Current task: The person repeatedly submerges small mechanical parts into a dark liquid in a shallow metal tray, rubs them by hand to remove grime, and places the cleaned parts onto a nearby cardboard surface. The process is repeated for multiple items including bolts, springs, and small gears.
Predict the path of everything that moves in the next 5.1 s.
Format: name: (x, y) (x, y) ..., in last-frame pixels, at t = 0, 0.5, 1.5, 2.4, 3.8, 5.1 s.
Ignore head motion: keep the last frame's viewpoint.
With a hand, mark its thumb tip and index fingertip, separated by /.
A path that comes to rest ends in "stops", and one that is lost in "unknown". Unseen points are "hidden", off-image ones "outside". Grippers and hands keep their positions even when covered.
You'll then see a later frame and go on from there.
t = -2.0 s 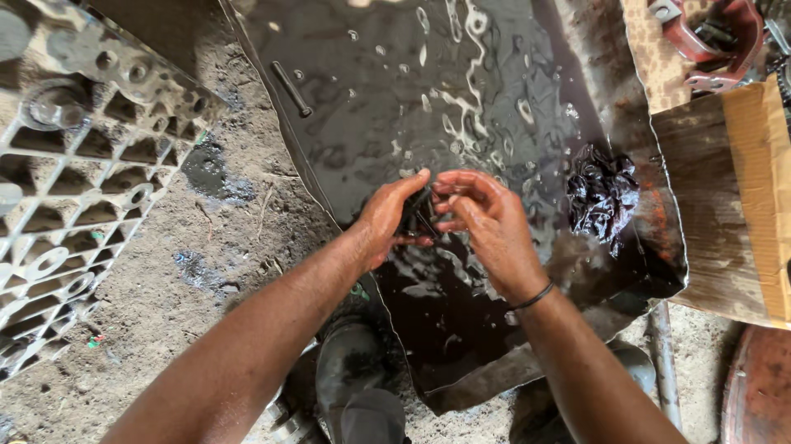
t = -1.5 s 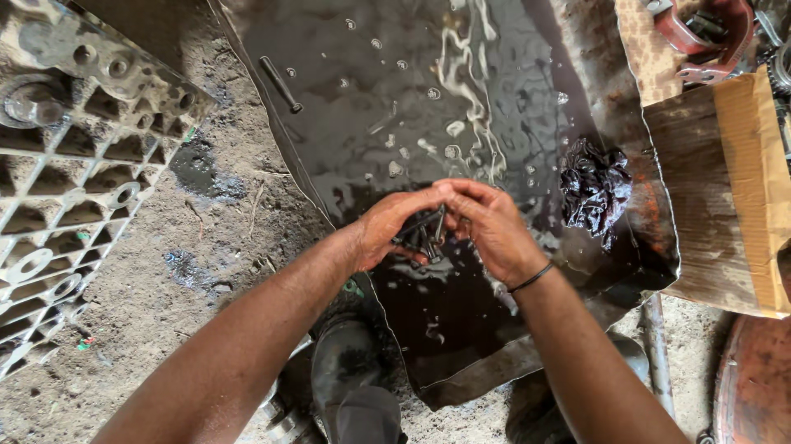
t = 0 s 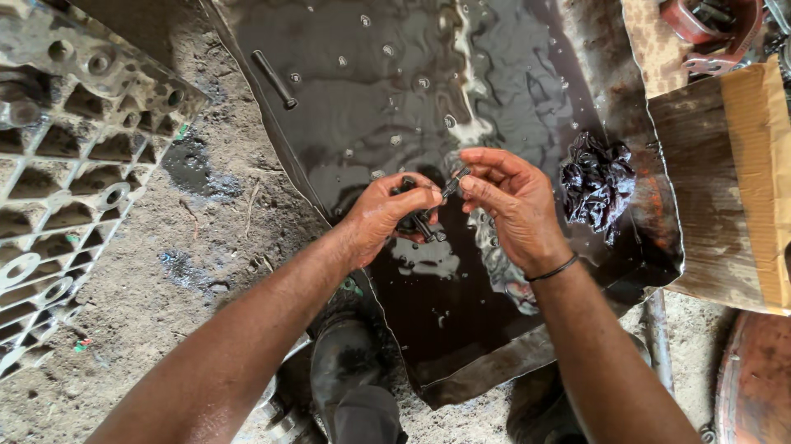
bunch of dark bolts: (412, 210) (399, 188) stops
long dark hex bolt: (450, 187) (437, 198) (427, 208) stops
left hand: (436, 195)/(433, 196) (425, 201)/(419, 200) (416, 216)/(401, 206) stops
right hand: (469, 182)/(466, 155) (454, 192)/(445, 206) (440, 216)/(437, 209) (444, 207)/(437, 205) (447, 212)/(443, 199) (451, 211)/(445, 202)

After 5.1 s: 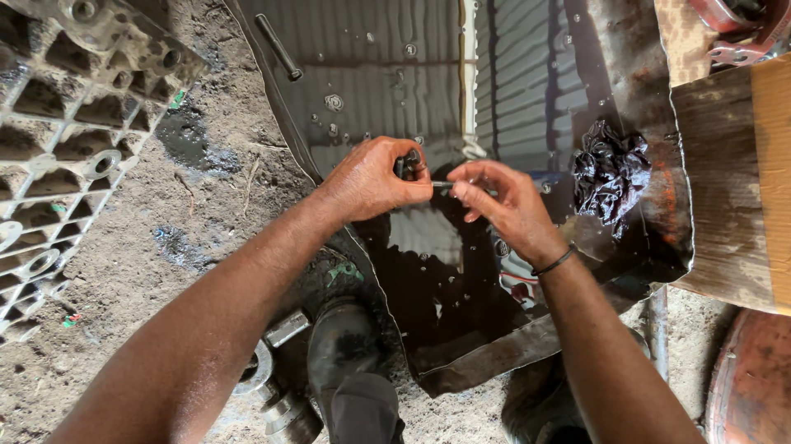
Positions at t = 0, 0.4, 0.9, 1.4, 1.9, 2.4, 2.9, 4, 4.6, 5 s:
right hand: (462, 190)/(455, 180) (459, 194)/(457, 184) (454, 194)/(448, 188) (458, 183)/(449, 191) (459, 184)/(449, 198) (459, 193)/(450, 200) (458, 195)/(448, 190) (465, 184)/(448, 198) (460, 189)/(447, 195) (455, 200)/(453, 188)

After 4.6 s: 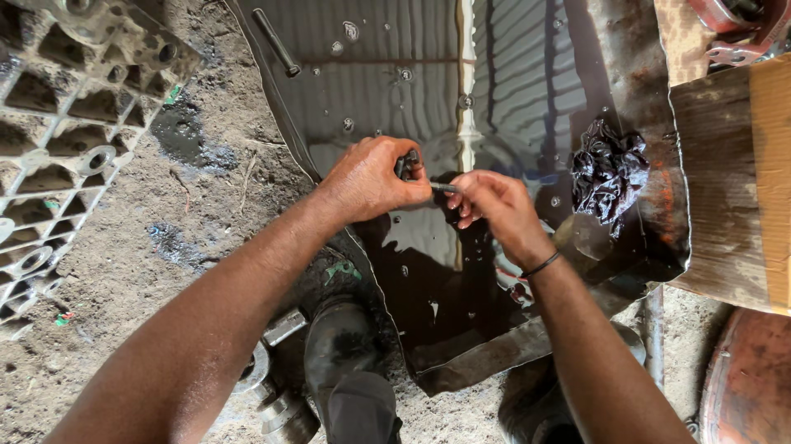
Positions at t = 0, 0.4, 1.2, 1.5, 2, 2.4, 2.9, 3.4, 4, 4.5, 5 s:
bunch of dark bolts: (405, 164) (405, 164) (403, 160) (390, 161) (376, 157) (384, 147) (409, 133) (403, 109) (382, 121) (385, 128) (388, 126)
long dark hex bolt: (442, 186) (441, 188) (443, 186) (431, 172) (423, 152) (416, 151) hidden hidden (416, 124) (421, 129) (423, 130)
left hand: (422, 186)/(406, 178) (421, 188)/(407, 180) (419, 189)/(404, 179) (428, 148)/(411, 157) (410, 127)/(423, 140) (419, 135)/(401, 141) (443, 118)/(452, 127) (438, 100)/(431, 98) (418, 104)/(408, 115) (417, 109)/(424, 120) (418, 111)/(422, 122)
right hand: (462, 184)/(449, 190) (457, 196)/(455, 183) (454, 201)/(452, 184) (450, 189)/(442, 190) (448, 180)/(429, 197) (432, 178)/(413, 192) (469, 165)/(444, 178) (460, 143)/(441, 153) (438, 153)/(425, 156) (442, 159)/(430, 167) (440, 158)/(424, 171)

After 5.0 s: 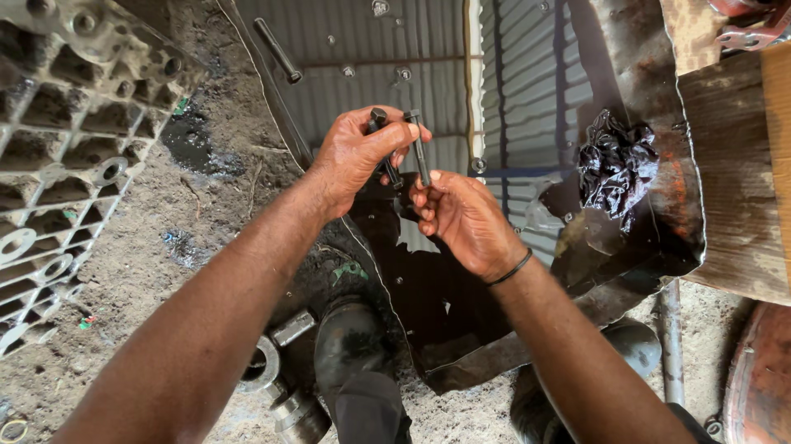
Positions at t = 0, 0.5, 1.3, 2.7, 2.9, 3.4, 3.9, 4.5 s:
bunch of dark bolts: (384, 148) (380, 148) (383, 149) (377, 146) (377, 146) (381, 149) (380, 149) (391, 163)
left hand: (412, 132)/(419, 142) (409, 131)/(416, 140) (415, 134)/(419, 144) (415, 132)/(397, 144) (415, 132)/(396, 143) (419, 143)/(409, 155) (417, 139)/(401, 151) (423, 151)/(411, 162)
right hand: (438, 175)/(423, 189) (443, 174)/(424, 186) (440, 180)/(424, 190) (427, 178)/(416, 191) (423, 175)/(412, 184) (433, 174)/(420, 190) (413, 185)/(420, 184) (429, 116)/(426, 107)

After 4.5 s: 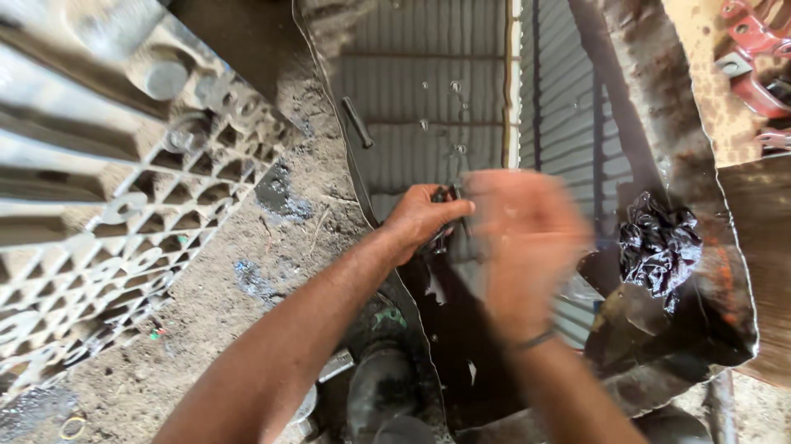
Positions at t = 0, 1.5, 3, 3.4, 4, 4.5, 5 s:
bunch of dark bolts: (441, 212) (432, 213) (503, 175) (495, 179) (482, 186) (529, 159) outside
left hand: (471, 205)/(459, 213) (455, 186)/(454, 198) (527, 229)/(533, 187) (512, 192)/(513, 171) (490, 132)/(475, 134) (454, 139)/(456, 71) (433, 163)/(442, 81)
right hand: (494, 177)/(491, 170) (501, 139)/(511, 117) (518, 170)/(511, 166) (502, 173)/(489, 176) (502, 154)/(498, 147) (552, 116)/(548, 113) outside

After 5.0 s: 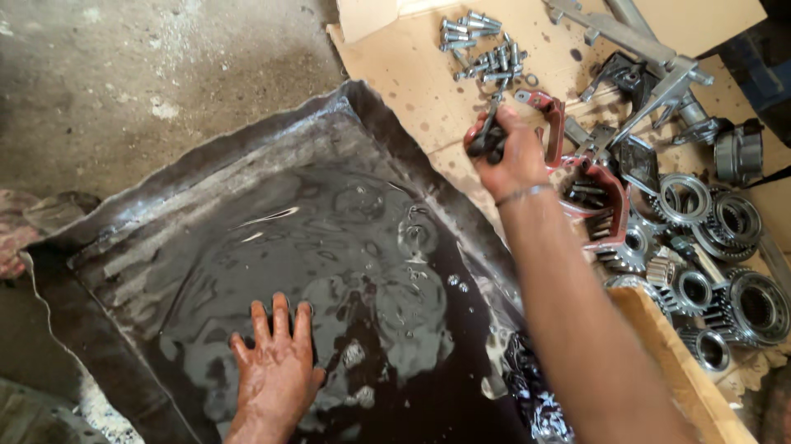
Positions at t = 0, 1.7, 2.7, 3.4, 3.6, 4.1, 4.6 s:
left hand: (321, 376)/(302, 300) (324, 412)/(329, 382) outside (258, 432)/(267, 417) (259, 427)/(266, 407) outside/(304, 437) outside
right hand: (502, 107)/(495, 112) (346, 403)/(349, 372) outside outside outside outside outside

